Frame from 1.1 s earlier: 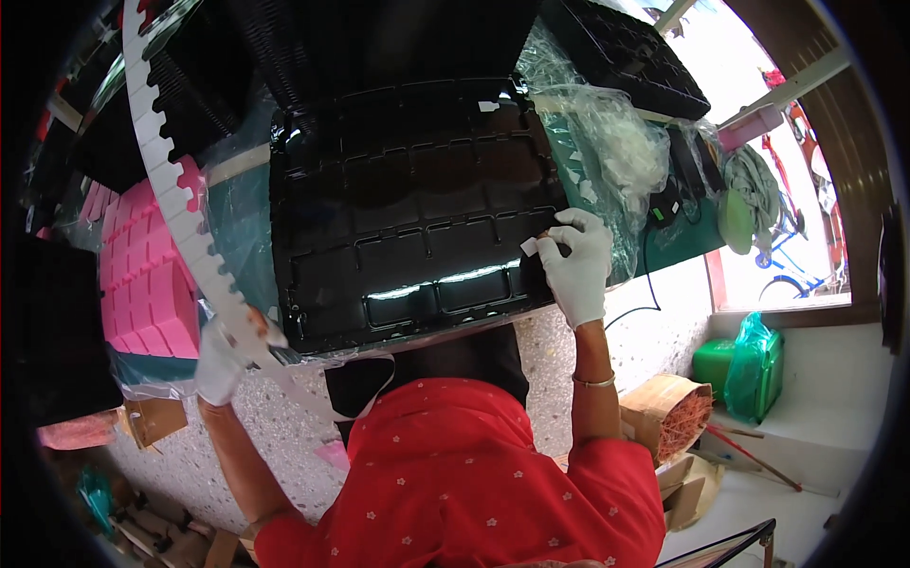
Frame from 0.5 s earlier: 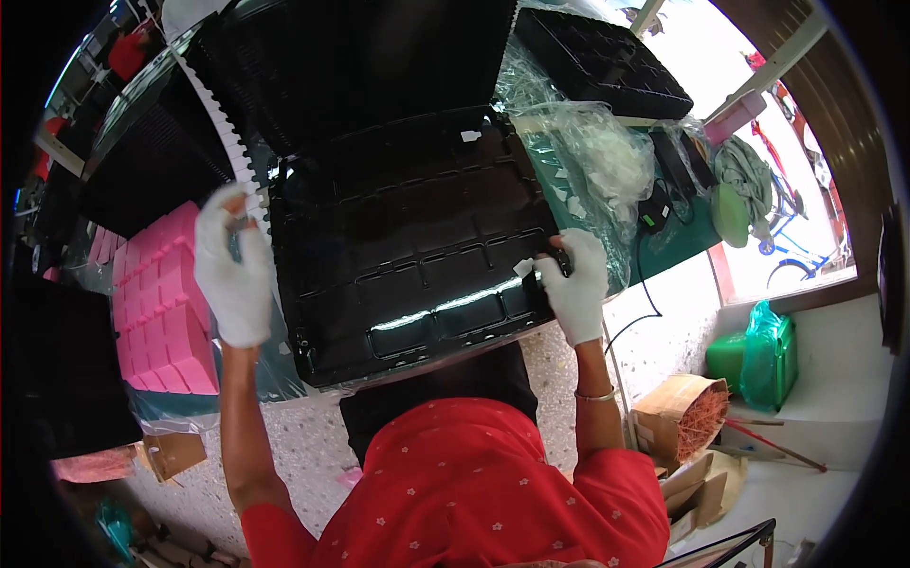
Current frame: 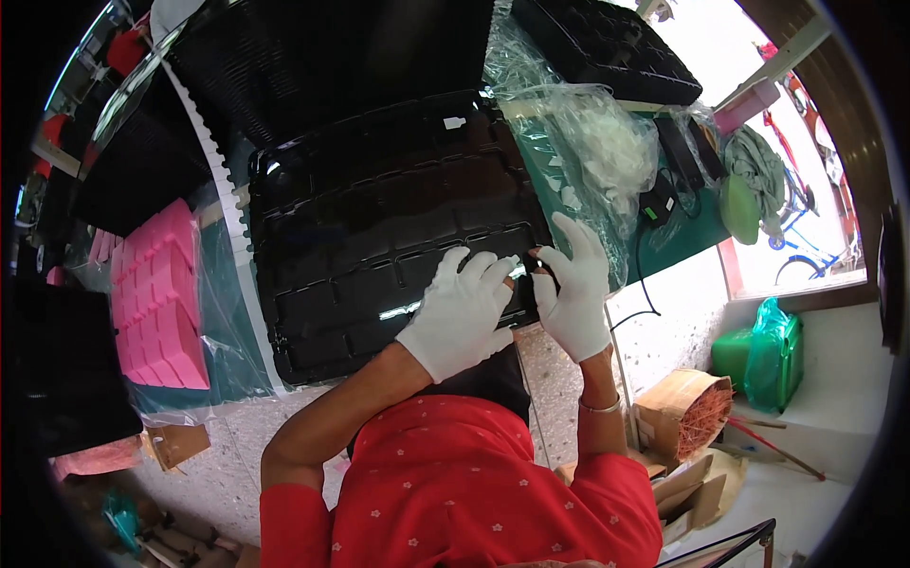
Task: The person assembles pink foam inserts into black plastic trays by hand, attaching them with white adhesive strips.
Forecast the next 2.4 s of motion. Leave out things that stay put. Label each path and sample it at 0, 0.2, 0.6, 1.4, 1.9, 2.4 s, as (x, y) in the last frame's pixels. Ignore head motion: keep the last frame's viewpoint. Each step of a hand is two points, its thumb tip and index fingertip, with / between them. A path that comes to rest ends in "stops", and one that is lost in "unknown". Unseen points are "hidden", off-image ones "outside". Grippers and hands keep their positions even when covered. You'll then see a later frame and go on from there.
left hand: (509, 331)/(505, 285) (509, 296)/(506, 266) (502, 267)/(504, 257) (499, 269)/(500, 258) (490, 308)/(494, 286) (516, 327)/(503, 290)
right hand: (542, 274)/(540, 251) (536, 265)/(534, 245) (534, 262)/(534, 246) (533, 265)/(530, 250) (528, 267)/(519, 257) (528, 263)/(518, 256)

